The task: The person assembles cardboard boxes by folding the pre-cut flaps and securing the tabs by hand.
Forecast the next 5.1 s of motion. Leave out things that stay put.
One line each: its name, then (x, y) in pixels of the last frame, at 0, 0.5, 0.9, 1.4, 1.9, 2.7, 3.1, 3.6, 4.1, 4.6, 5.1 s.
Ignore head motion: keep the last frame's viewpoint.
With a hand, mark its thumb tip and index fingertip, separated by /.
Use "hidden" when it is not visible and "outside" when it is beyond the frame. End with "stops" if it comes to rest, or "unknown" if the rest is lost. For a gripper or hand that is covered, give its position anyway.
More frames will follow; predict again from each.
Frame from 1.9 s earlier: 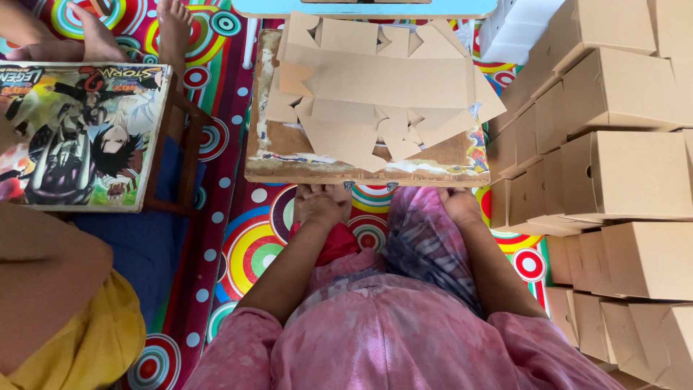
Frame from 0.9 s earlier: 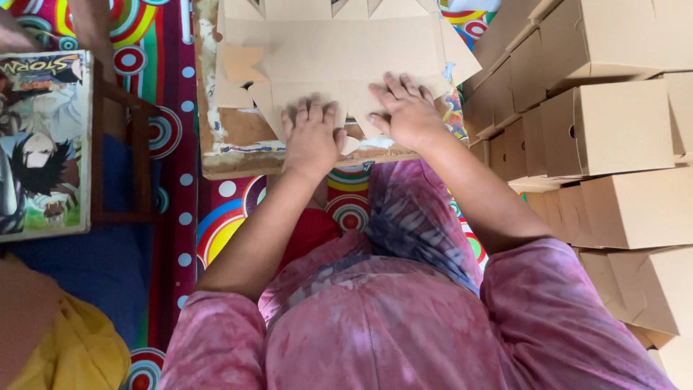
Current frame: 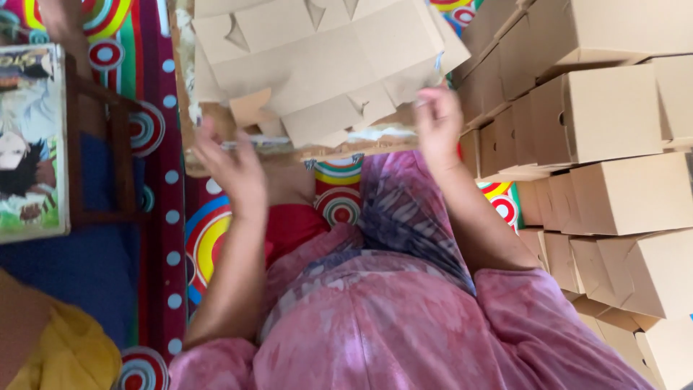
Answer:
brown die-cut cardboard box blank: (330, 63) (336, 65) (354, 85) (356, 82) (360, 87) (367, 92) (363, 91) (363, 91) (346, 82) (343, 76) (336, 74)
left hand: (237, 133)/(206, 120) (276, 141)/(280, 121) (270, 123)/(247, 94) (270, 133)/(275, 130) (297, 112)/(294, 111) (292, 100)/(287, 96) (295, 104)/(295, 100) (302, 115)/(303, 122) (300, 117)/(298, 115) (294, 112)/(294, 109) (293, 107)/(287, 104)
right hand: (423, 99)/(420, 96) (347, 140)/(330, 127) (350, 142)/(347, 138) (332, 116)/(334, 109) (322, 107)/(322, 111) (331, 109)/(331, 109) (324, 107)/(337, 112) (322, 113)/(322, 114) (386, 136)/(377, 128) (356, 103)/(360, 105) (390, 114)/(382, 96)

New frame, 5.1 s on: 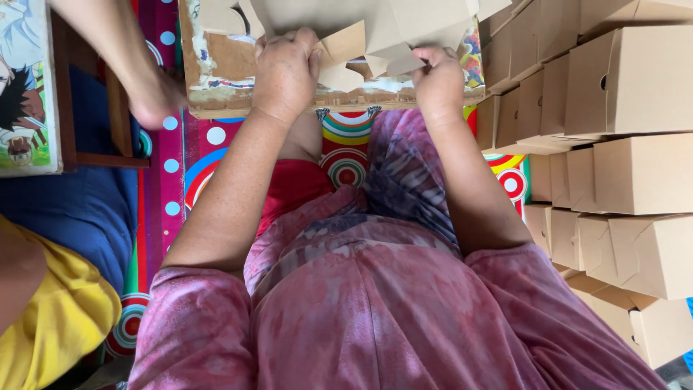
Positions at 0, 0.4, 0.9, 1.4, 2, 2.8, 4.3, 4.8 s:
brown die-cut cardboard box blank: (366, 19) (355, 14) (338, 15) (336, 14) (322, 17) (327, 17) (351, 18) (354, 18)
left hand: (315, 55)/(309, 51) (312, 54)/(314, 53) (314, 63)/(320, 58) (308, 69)/(318, 65) (289, 35)/(289, 37) (295, 41)/(313, 20) (327, 44)/(331, 40) (337, 49)/(330, 64)
right hand: (421, 72)/(414, 50) (384, 38)/(391, 40) (358, 35)/(365, 33) (354, 51)/(360, 44) (355, 39)/(353, 37) (333, 43)/(343, 39) (384, 47)/(378, 35) (389, 33)/(385, 35)

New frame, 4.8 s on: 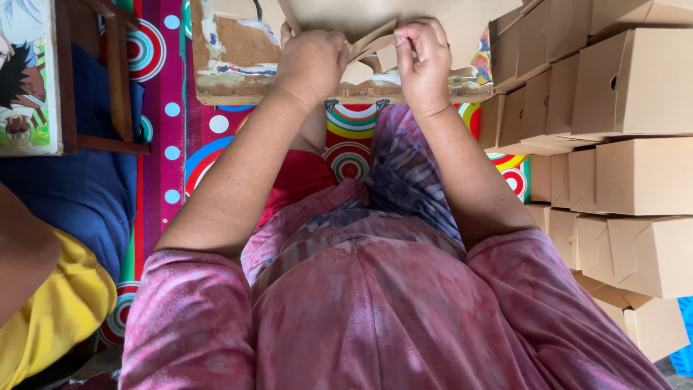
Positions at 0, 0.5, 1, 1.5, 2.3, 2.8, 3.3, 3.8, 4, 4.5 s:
brown die-cut cardboard box blank: (366, 15) (360, 15) (356, 11) (348, 25) (363, 19) (381, 17) (349, 57) (325, 56) (330, 46) (337, 38)
left hand: (347, 46)/(339, 60) (352, 42)/(344, 64) (369, 65)/(344, 45) (321, 66)/(322, 67) (368, 59)/(357, 55) (374, 70)/(366, 34) (288, 42)/(280, 38) (264, 83)/(231, 67) (283, 131)/(294, 121) (307, 91)/(309, 83)
right hand: (402, 32)/(397, 33) (382, 24)/(378, 26) (381, 48)/(356, 20) (387, 54)/(363, 39) (391, 49)/(366, 18) (383, 67)/(381, 52) (399, 32)/(380, 21) (367, 122)/(372, 116) (383, 98)/(387, 90) (393, 79)/(399, 71)

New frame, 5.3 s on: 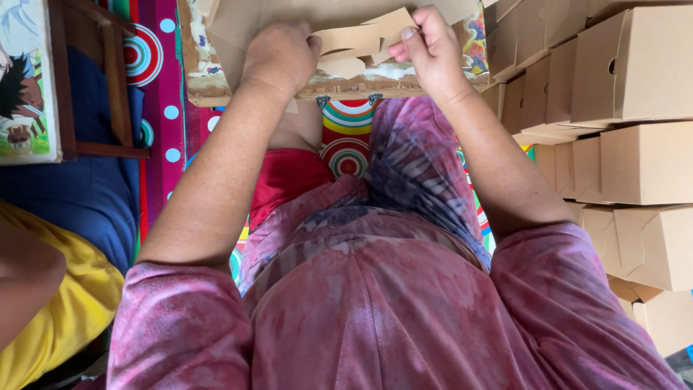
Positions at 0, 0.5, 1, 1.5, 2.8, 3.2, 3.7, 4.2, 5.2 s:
brown die-cut cardboard box blank: (330, 24) (337, 21) (353, 19) (361, 19) (365, 19) (357, 16) (337, 22) (337, 23) (349, 33)
left hand: (313, 35)/(303, 47) (326, 35)/(320, 43) (327, 60)/(344, 54) (358, 40)/(365, 34) (344, 63)/(353, 51) (342, 43)/(356, 30) (259, 55)/(285, 13) (283, 41)/(298, 44) unknown
right hand: (409, 28)/(410, 33) (387, 47)/(385, 41) (406, 35)/(402, 34) (398, 46)/(401, 42) (395, 26)/(400, 28) (375, 37)/(371, 38) (378, 25)/(373, 5) (366, 48)/(356, 40) (372, 56)/(363, 27)

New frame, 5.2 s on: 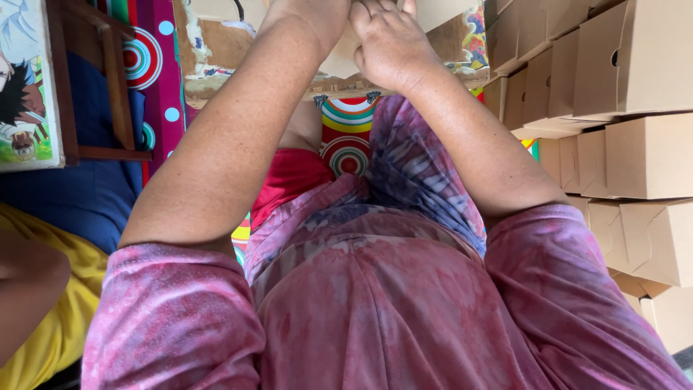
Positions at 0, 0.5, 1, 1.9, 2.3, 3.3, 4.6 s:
brown die-cut cardboard box blank: (344, 27) (350, 26) (348, 20) (340, 16) (347, 17) (371, 10) (380, 11)
right hand: (368, 50)/(358, 20) (368, 36)/(363, 25) (359, 31)/(361, 15) (349, 26)/outside (349, 32)/(339, 14) (331, 19)/(336, 43) (375, 65)/(368, 56)

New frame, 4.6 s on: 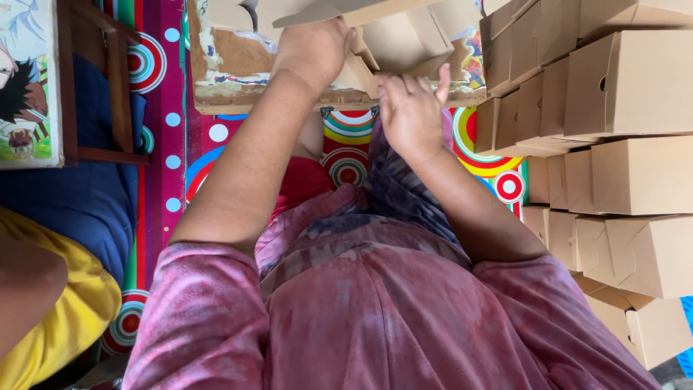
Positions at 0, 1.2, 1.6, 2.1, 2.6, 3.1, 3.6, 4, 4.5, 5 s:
brown die-cut cardboard box blank: (390, 38) (382, 17) (349, 16) (361, 12) outside (371, 2) (370, 3) (359, 9) (364, 23) (365, 3)
left hand: (349, 31)/(338, 32) (347, 32)/(355, 16) (337, 59)/(316, 47) (363, 57)/(341, 55) (358, 58)/(312, 30) (342, 60)/(294, 41) (335, 47)/(301, 30) (337, 54)/(322, 46) (291, 35)/(282, 16) (331, 42)/(352, 16)
right hand: (385, 89)/(379, 80) (386, 39)/(377, 32) (348, 25)/(347, 23) (335, 30)/(336, 33) (323, 27)/(321, 27) (325, 26)/(326, 43) (335, 37)/(331, 38) (321, 38)/(320, 44) (341, 79)/(350, 51) (346, 66)/(361, 33)

